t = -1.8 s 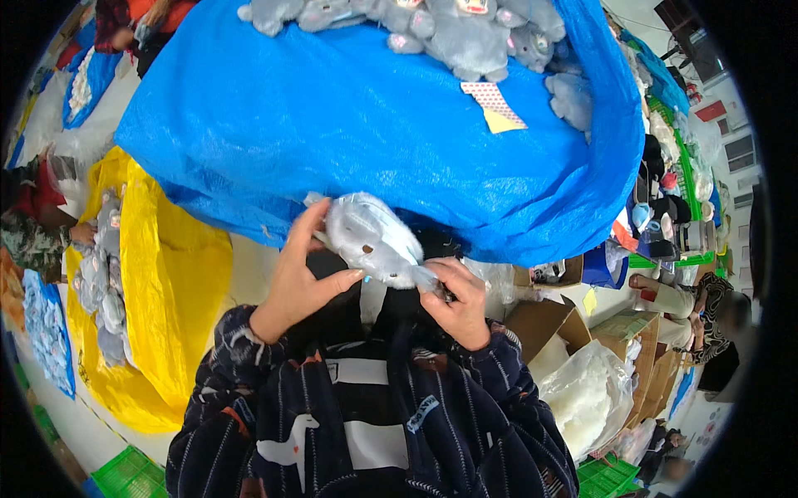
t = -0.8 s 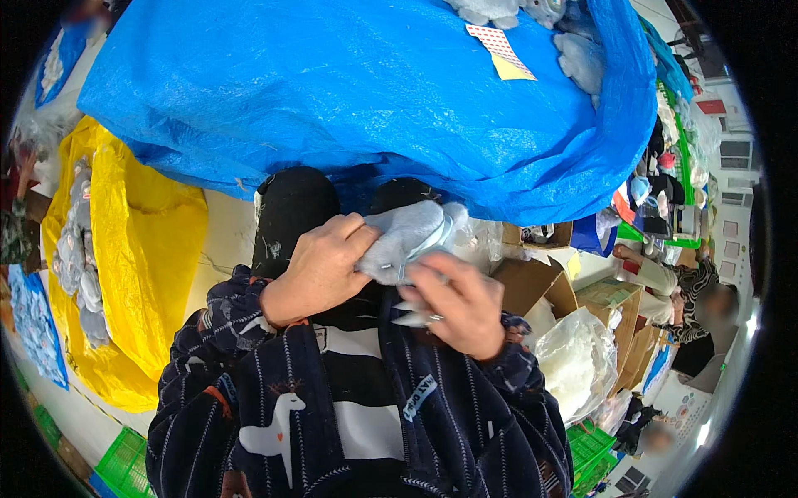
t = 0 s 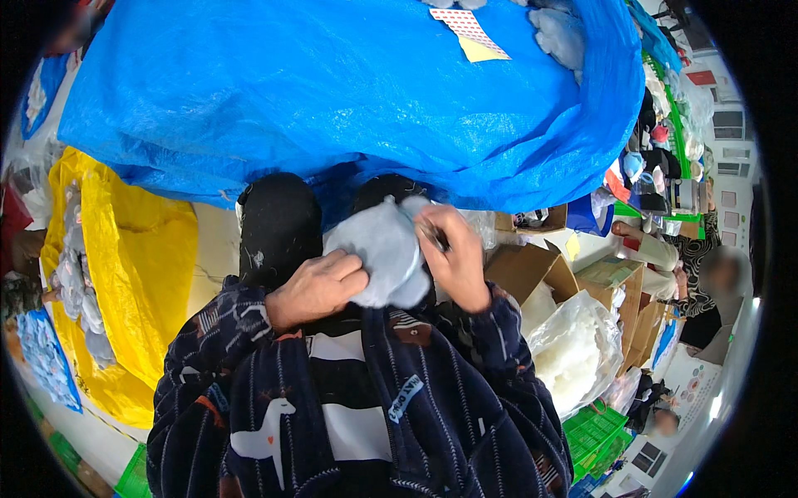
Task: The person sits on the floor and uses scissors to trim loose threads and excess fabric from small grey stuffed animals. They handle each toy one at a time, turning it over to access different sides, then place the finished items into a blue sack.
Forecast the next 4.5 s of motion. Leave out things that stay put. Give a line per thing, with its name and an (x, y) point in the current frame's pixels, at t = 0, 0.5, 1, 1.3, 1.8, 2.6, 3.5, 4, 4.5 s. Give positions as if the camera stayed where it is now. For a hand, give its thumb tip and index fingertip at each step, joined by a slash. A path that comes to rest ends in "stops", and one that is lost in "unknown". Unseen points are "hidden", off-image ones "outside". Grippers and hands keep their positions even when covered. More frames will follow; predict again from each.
grey plush bear toy: (380, 255) (364, 267) (328, 235) (354, 232) (365, 246) (375, 247) (376, 246) (365, 246) (360, 244)
small metal thread scissors: (433, 233) (410, 213) (430, 228) (449, 217) (444, 222) (460, 215) (470, 256) (491, 215) (444, 250)
left hand: (348, 290)/(355, 285) (332, 291)/(333, 279) (321, 256)/(323, 212) (332, 248)/(326, 186) (332, 206)/(348, 205) (367, 224)/(370, 204) (354, 211)/(356, 213) (340, 207)/(344, 208) (330, 202)/(337, 203)
right hand: (417, 230)/(423, 222) (392, 225)/(398, 225) (395, 248)/(403, 212) (411, 224)/(415, 213) (418, 224)/(429, 198) (433, 220)/(431, 219) (441, 249)/(446, 231) (463, 223)/(455, 228) (412, 245)/(422, 221)

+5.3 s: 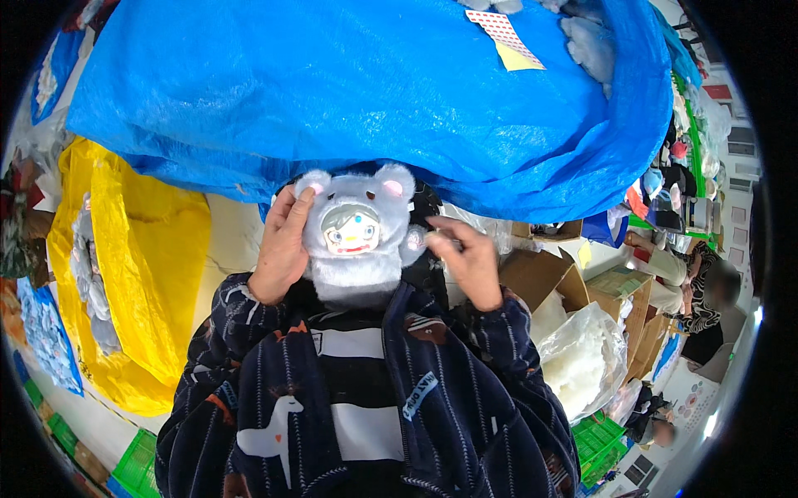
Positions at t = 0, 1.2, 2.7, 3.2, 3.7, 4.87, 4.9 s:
grey plush bear toy: (355, 237) (352, 218) (353, 216) (355, 217) (354, 218) (360, 233) (360, 233)
small metal thread scissors: (446, 238) (439, 253) (417, 243) (449, 243) (460, 237) (386, 263) (372, 260)
left hand: (307, 191)/(316, 188) (387, 272)/(403, 253) (388, 270)/(405, 253) (388, 271)/(406, 252) (387, 270)/(410, 250) (311, 260)/(310, 245) (311, 260)/(310, 245)
right hand: (429, 238)/(436, 234) (432, 260)/(441, 240) (416, 244)/(419, 225) (433, 237)/(437, 226) (445, 227)/(447, 217) (377, 262)/(374, 246) (362, 265)/(358, 247)

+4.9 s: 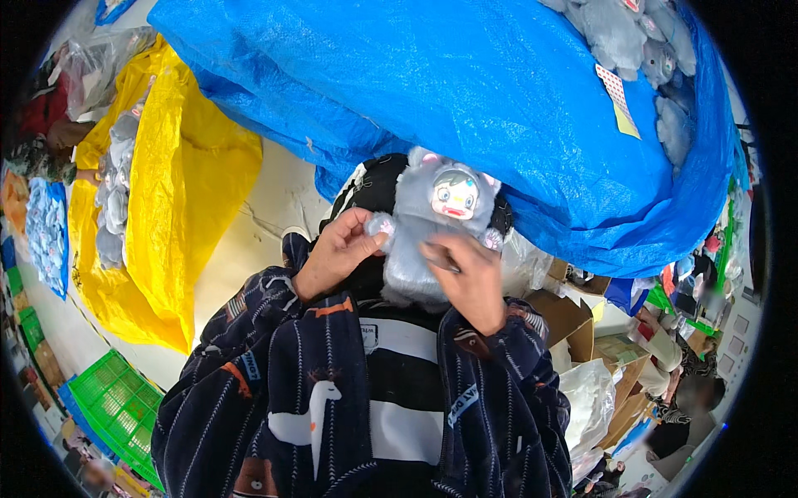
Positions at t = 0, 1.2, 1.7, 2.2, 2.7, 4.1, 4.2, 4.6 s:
grey plush bear toy: (436, 228) (422, 213) (423, 212) (415, 214) (425, 214) stops
small metal thread scissors: (446, 258) (404, 223) (400, 235) (420, 227) (396, 236) (403, 236) (405, 224) (386, 240)
right hand: (434, 259)/(438, 241) (406, 233)/(416, 212) (398, 247)/(404, 220) (412, 233)/(420, 212) (405, 245)/(410, 221) (381, 245)/(390, 235) (386, 239)/(394, 235) (390, 247)/(395, 233)

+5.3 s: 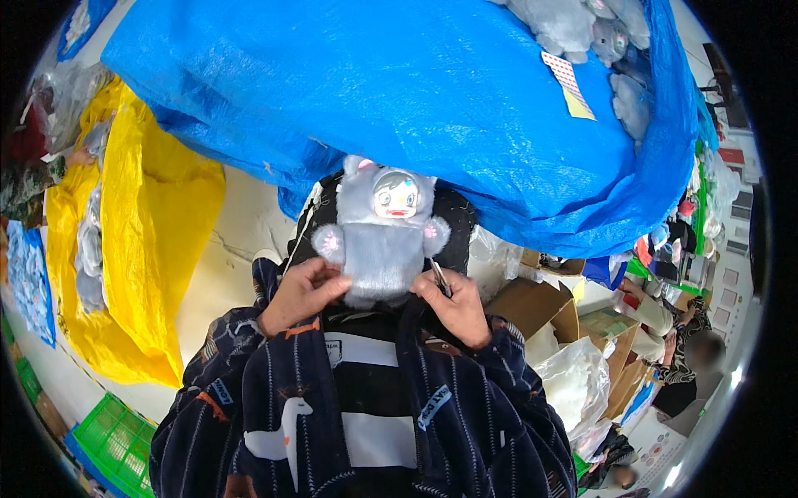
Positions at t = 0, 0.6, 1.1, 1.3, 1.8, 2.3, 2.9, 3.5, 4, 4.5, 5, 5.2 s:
grey plush bear toy: (382, 233) (377, 232) (350, 229) (207, 201) (65, 255) hidden hidden hidden hidden hidden hidden hidden
grey plush bear toy: (561, 25) (561, 25) (561, 25) (561, 25) outside (392, 212) (402, 257) (402, 256) (405, 252) (409, 252) (405, 249) (401, 245)
small metal thread scissors: (440, 278) (413, 287) (381, 301) (435, 267) (583, 32) (448, 291) (468, 241) (445, 256) (432, 252) (513, 233) (546, 235) (512, 271)
left hand: (346, 280)/(347, 270) (328, 235)/(333, 257) (311, 261)/(316, 247) (181, 266)/(187, 245) (228, 219)/(244, 206) (363, 233)/(366, 200) (383, 232)/(388, 212) (390, 214)/(396, 214) (399, 217)/(402, 219) (401, 212)/(402, 219) (391, 209)/(396, 211) (369, 219)/(375, 196)
right hand: (412, 285)/(414, 288) (398, 299)/(391, 291) (374, 309)/(367, 297) (427, 271)/(429, 261) (567, 32)/(565, 41) (437, 284)/(442, 275) (445, 245)/(450, 225) (442, 270)/(451, 241) (444, 267)/(444, 236) (492, 249)/(483, 211) (519, 235)/(512, 245) (498, 263)/(501, 259)

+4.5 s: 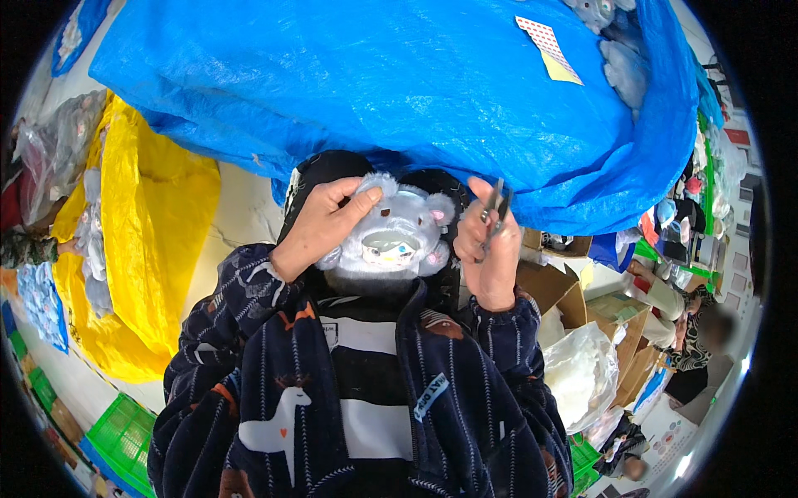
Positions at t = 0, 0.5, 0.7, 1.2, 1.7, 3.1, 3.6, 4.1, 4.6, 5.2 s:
grey plush bear toy: (387, 234) (384, 231) (380, 227) (371, 221) (348, 222) (356, 219) (357, 224) (352, 228) (345, 220) (322, 221)
small metal thread scissors: (495, 209) (536, 211) (504, 252) (373, 246) (357, 237) (385, 230) (392, 238) (457, 191) (384, 235) (390, 207)
left hand: (378, 194)/(382, 201) (369, 191)/(377, 193) (345, 202)/(354, 179) (326, 243)/(334, 227) (326, 244)/(342, 232) (347, 244)/(351, 237) (342, 251)/(346, 244) (329, 242)/(340, 239) (318, 235)/(324, 223) (287, 235)/(279, 208)
right hand: (471, 226)/(463, 187) (506, 213)/(499, 224) (489, 244)/(492, 240) (376, 256)/(379, 222) (360, 248)/(360, 216) (366, 240)/(366, 217) (374, 243)/(380, 202) (413, 194)/(410, 203) (356, 242)/(356, 235) (373, 215)/(382, 213)

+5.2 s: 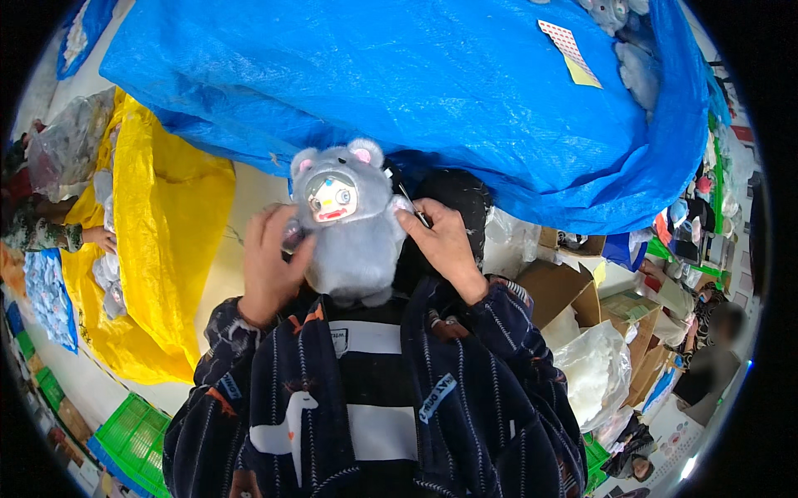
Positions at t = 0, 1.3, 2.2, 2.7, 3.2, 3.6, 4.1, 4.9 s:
grey plush bear toy: (349, 222) (336, 211) (350, 220) (347, 186) (354, 192) (359, 192) (362, 218) (359, 203)
small metal thread scissors: (415, 208) (493, 196) (447, 185) (471, 192) (355, 265) (376, 247) (419, 176) (381, 247)
left hand: (313, 236)/(306, 209) (383, 228)/(363, 232) (333, 203)/(332, 176) (318, 227)/(315, 189) (330, 237)/(340, 202) (335, 235)/(345, 204) (330, 252)/(346, 235) (342, 243)/(354, 217)
right hand: (400, 216)/(407, 214) (462, 204)/(459, 215) (416, 192)/(419, 176) (451, 188)/(460, 172) (371, 245)/(360, 224) (388, 240)/(383, 226) (400, 187)/(403, 186) (382, 247)/(377, 225)

